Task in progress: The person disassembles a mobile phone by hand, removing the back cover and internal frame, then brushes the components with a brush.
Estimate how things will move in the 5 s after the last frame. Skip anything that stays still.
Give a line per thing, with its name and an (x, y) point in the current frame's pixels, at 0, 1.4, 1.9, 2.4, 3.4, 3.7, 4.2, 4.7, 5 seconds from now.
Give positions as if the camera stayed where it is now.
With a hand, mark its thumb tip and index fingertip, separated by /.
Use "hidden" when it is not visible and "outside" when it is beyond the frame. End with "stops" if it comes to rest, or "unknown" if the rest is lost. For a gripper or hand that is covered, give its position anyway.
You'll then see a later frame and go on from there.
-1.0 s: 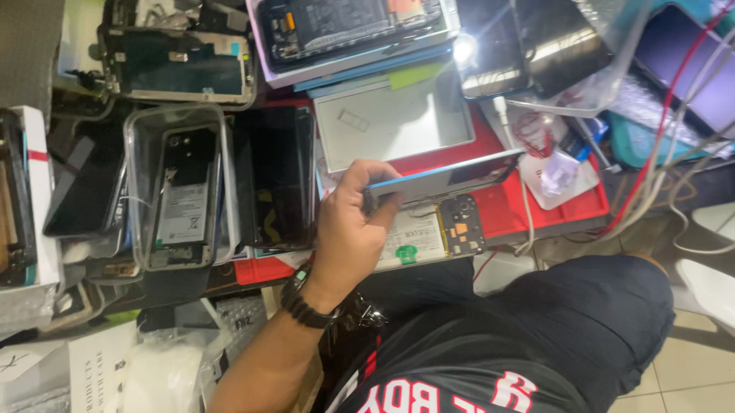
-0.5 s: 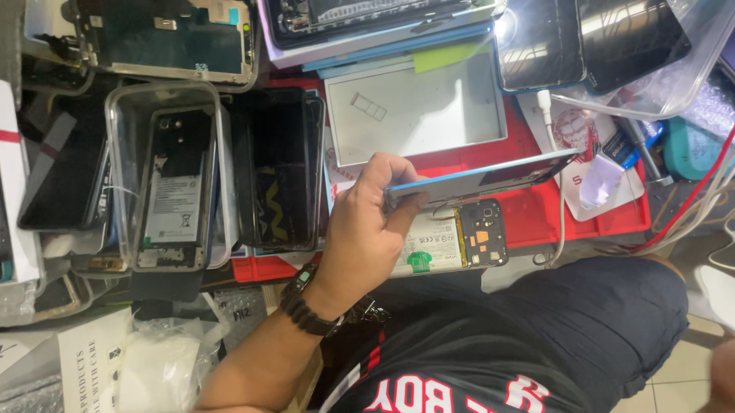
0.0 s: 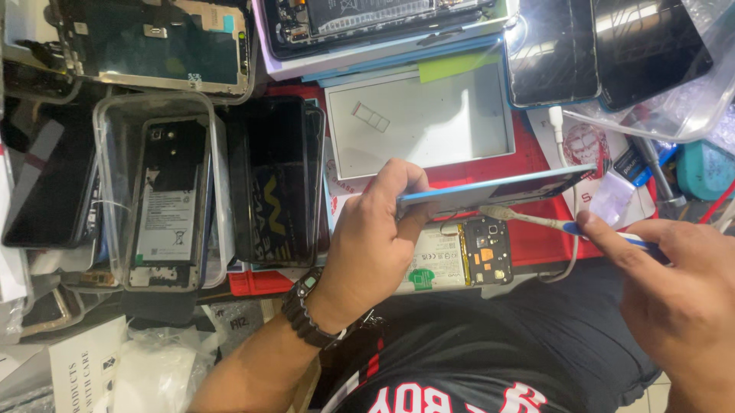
blue phone back cover: (496, 190) (491, 190) (484, 191) (489, 189) (493, 189) (494, 189) (482, 170) (489, 171) (489, 190)
blue and white toothbrush: (571, 227) (561, 215) (574, 216) (550, 216) (563, 227) (575, 217) (685, 277) (631, 185) (643, 171)
left hand: (433, 203)/(422, 186) (418, 205)/(416, 187) (414, 206)/(411, 190) (414, 209)/(411, 191) (422, 208)/(417, 190) (425, 206)/(419, 188) (430, 201)/(411, 181) (443, 222)/(454, 161) (454, 241)/(464, 166)
right hand: (638, 261)/(590, 213) (625, 242)/(577, 206) (628, 246)/(585, 202) (614, 242)/(584, 217) (623, 247)/(580, 218) (632, 255)/(604, 218) (599, 281)/(598, 266) (510, 218)/(501, 205) (516, 217)/(511, 204)

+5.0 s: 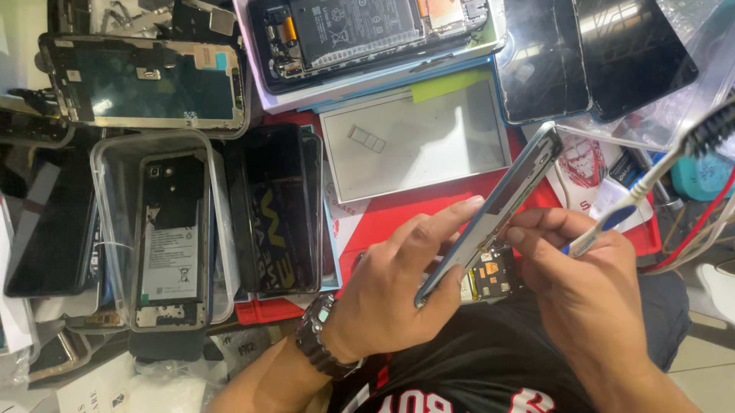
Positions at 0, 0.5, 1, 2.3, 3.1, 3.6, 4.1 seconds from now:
blue phone back cover: (490, 215) (500, 227) (501, 223) (502, 222) (515, 227) (508, 223) (505, 217)
blue and white toothbrush: (643, 189) (593, 159) (570, 166) (562, 201) (560, 207) (548, 216) (535, 214)
left hand: (458, 269)/(464, 198) (467, 274)/(478, 217) (467, 274)/(477, 210) (473, 271)/(482, 202) (469, 273)/(482, 201) (467, 269)/(474, 196) (464, 267)/(463, 192)
right hand: (519, 237)/(512, 223) (516, 229)/(510, 228) (514, 232)/(510, 228) (515, 235)/(531, 212) (523, 242)/(538, 224) (518, 241)/(531, 235) (520, 242)/(538, 232)

